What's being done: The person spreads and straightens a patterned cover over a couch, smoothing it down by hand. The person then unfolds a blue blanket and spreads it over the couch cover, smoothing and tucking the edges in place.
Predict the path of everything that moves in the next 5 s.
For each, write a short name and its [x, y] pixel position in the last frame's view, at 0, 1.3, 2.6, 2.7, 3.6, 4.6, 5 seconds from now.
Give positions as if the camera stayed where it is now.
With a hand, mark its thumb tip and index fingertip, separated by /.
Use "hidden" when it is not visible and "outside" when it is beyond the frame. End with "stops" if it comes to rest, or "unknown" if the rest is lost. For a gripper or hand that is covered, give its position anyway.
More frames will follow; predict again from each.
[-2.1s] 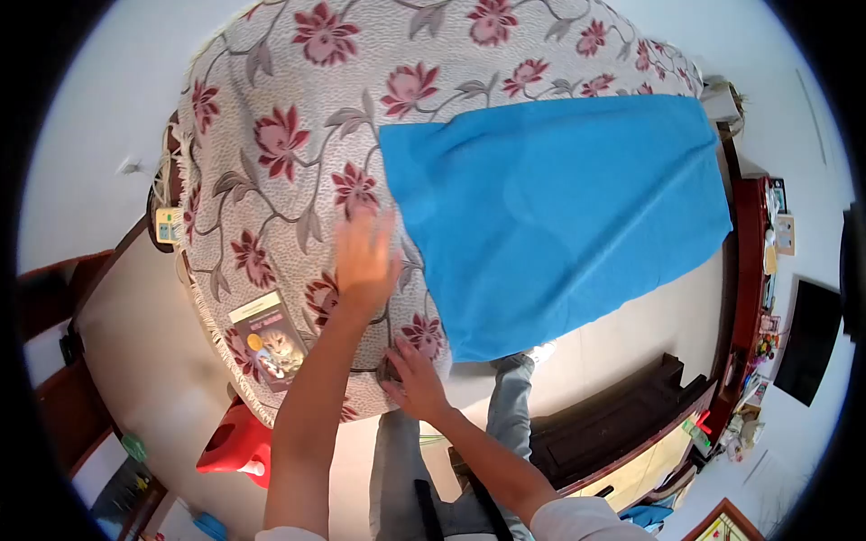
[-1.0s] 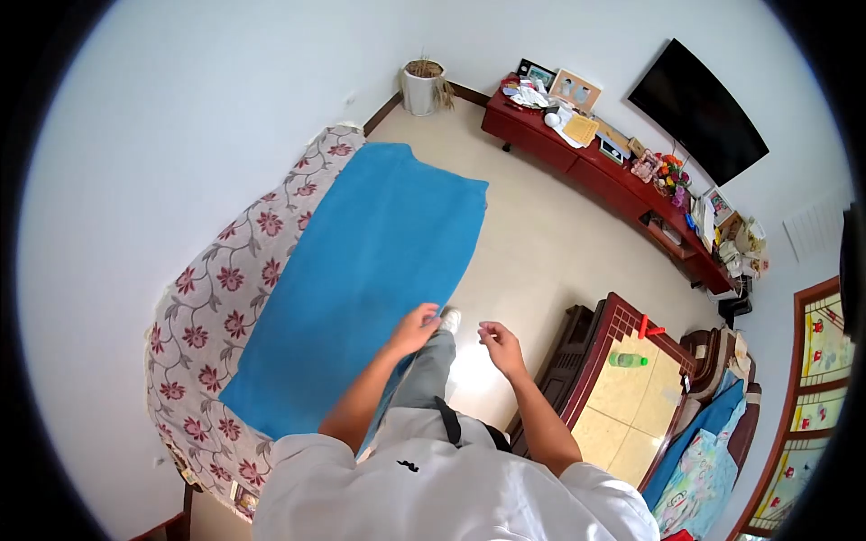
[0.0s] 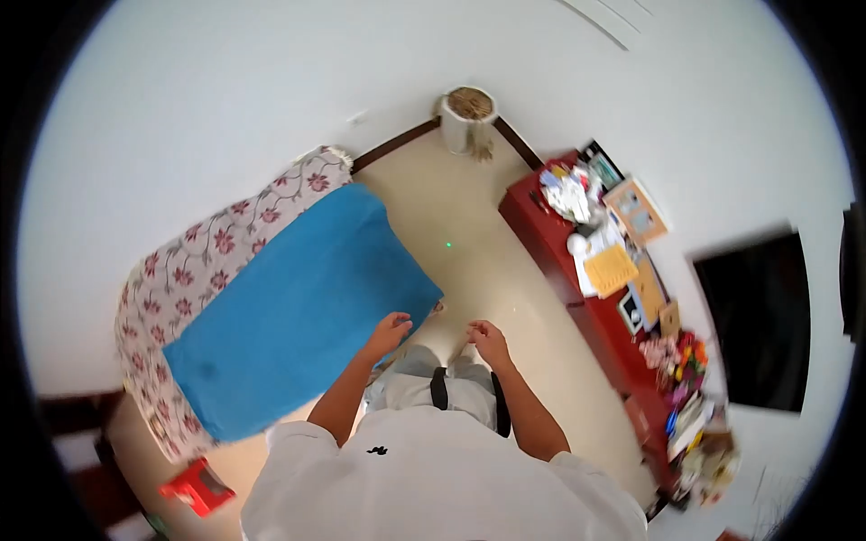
blue blanket: [298, 311] [298, 311] [327, 333] [323, 333] [312, 308] [304, 304] [305, 304]
left hand: [410, 325]/[408, 318] [449, 242]/[451, 254] [396, 281]/[391, 286] [389, 276]/[384, 280] [467, 318]/[476, 325] [414, 258]/[416, 259] [412, 252]/[414, 254]
right hand: [470, 330]/[468, 324] [408, 151]/[407, 155] [396, 239]/[398, 239] [396, 236]/[398, 236] [352, 189]/[347, 191] [323, 189]/[326, 188] [324, 181]/[329, 178]

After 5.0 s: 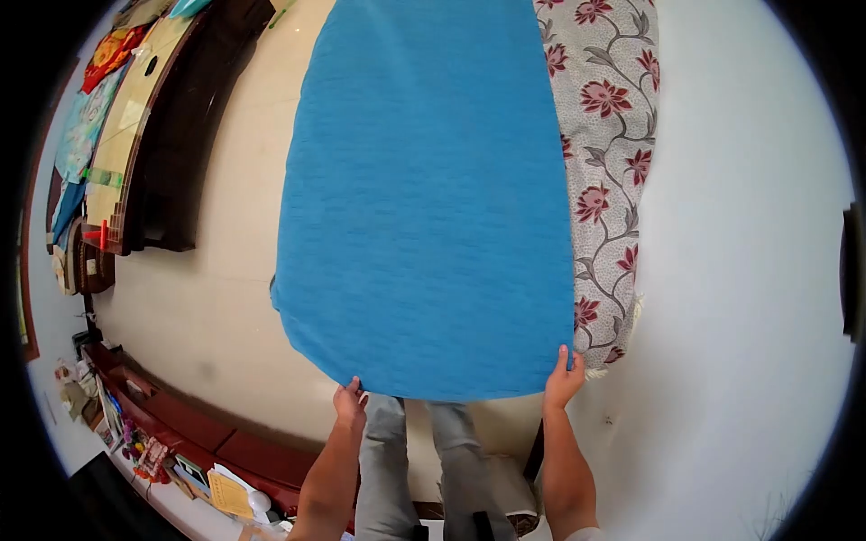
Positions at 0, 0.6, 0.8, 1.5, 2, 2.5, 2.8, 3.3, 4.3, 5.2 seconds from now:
blue blanket: [422, 162] [424, 148] [431, 107] stops
left hand: [356, 377]/[353, 375] [359, 345]/[348, 315] [379, 353]/[374, 346] [97, 326]/[107, 305] [70, 230]/[79, 220] [130, 77]/[147, 65] [183, 37]/[212, 21] outside outside outside
right hand: [565, 346]/[564, 353] [538, 376]/[546, 363] [472, 391]/[474, 375] [168, 311]/[176, 299] [124, 241]/[132, 235] [193, 134]/[202, 136] [212, 159]/[222, 163] [168, 165]/[174, 170] [240, 32]/[251, 35] outside

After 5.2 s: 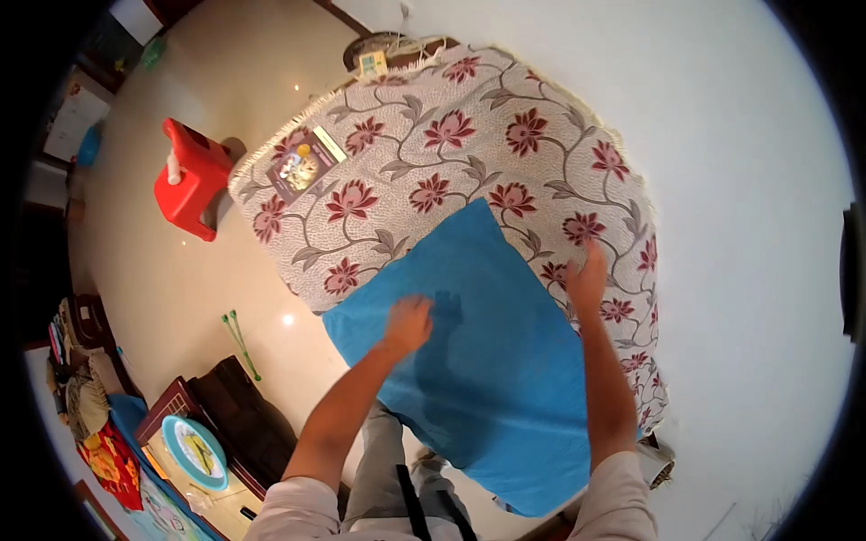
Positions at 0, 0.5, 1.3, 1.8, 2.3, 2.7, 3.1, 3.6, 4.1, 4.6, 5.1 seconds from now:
blue blanket: [494, 379] [494, 379] [487, 373] [494, 359] [493, 345] [498, 334] [493, 314] [462, 350] [492, 364] stops
left hand: [429, 324]/[431, 305] [463, 244]/[465, 220] [466, 244]/[465, 216] [489, 229]/[478, 207] [490, 227]/[480, 206] [491, 226]/[477, 206] [461, 251]/[456, 231] [353, 311]/[341, 303] [363, 387]/[364, 377] [438, 527]/[442, 513] [482, 527]/[491, 515]
right hand: [571, 262]/[584, 242] [564, 164]/[583, 139] [562, 161]/[578, 137] [561, 164]/[577, 138] [561, 164]/[573, 140] [577, 160]/[588, 135] [579, 163]/[591, 136] [537, 220]/[546, 191] [402, 470]/[406, 457] [439, 511]/[444, 499] [452, 534]/[452, 530]

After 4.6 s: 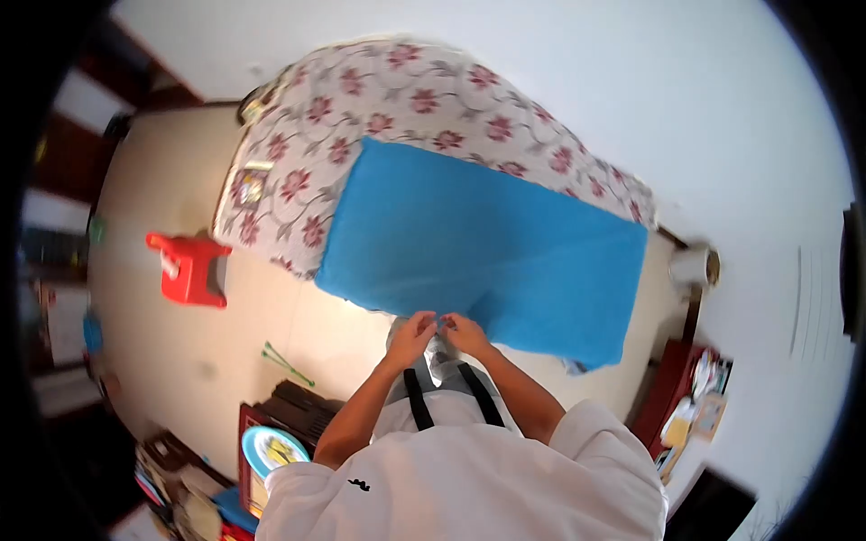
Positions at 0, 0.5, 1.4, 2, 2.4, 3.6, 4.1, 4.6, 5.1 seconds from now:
blue blanket: [480, 250] [480, 250] [566, 273] [549, 271] [482, 242] stops
left hand: [434, 325]/[434, 315] [510, 344]/[513, 330] [571, 348]/[574, 332] [559, 337]/[554, 317] [547, 351]/[542, 343] [268, 406]/[264, 398] [198, 407]/[196, 405] [161, 405]/[164, 406] [139, 434]/[141, 434]
right hand: [443, 327]/[445, 319] [514, 389]/[514, 387] [600, 367]/[600, 368] [597, 381]/[597, 382] [573, 393]/[576, 387] [288, 390]/[285, 385] [192, 358]/[192, 361] [160, 388]/[162, 391] [139, 415]/[142, 418]

